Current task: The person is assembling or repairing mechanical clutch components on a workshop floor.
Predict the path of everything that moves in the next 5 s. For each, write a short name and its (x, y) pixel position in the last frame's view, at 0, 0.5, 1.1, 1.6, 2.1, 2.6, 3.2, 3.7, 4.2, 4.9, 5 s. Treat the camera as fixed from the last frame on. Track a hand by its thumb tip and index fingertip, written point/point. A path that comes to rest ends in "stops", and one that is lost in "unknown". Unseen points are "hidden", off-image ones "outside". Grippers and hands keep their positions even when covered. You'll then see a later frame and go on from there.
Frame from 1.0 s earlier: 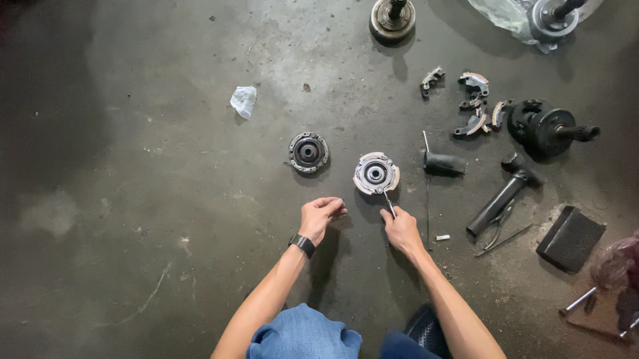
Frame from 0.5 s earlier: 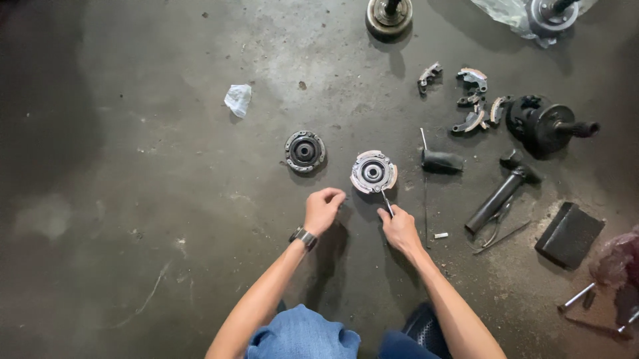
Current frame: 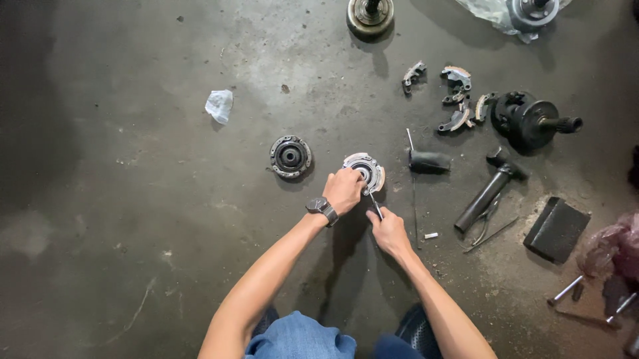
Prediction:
silver clutch shoe assembly: (363, 175) (366, 173) (368, 174) (370, 172) (370, 174) (371, 175) (361, 194) (350, 215) (340, 217) (322, 213) (325, 213)
metal pliers: (377, 208) (379, 207) (389, 214) (387, 209) (388, 210) (387, 211) (388, 214) (451, 207) (431, 209) stops
left hand: (363, 183)/(359, 185) (366, 198)/(366, 186) (359, 199)/(363, 186) (355, 195)/(364, 186) (357, 198)/(367, 187) (356, 197)/(364, 188) (360, 200)/(350, 175) (351, 241)/(368, 194) (336, 241)/(353, 196) (334, 228)/(339, 197) (330, 228)/(337, 200)
right hand: (370, 212)/(377, 218) (372, 212)/(376, 216) (389, 206)/(382, 211) (388, 195)/(383, 210) (383, 198)/(386, 212) (385, 199)/(390, 215) (388, 227)/(394, 230) (433, 229)/(453, 216) (415, 219)/(424, 203) (364, 38)/(371, 15) (380, 30)/(385, 5)

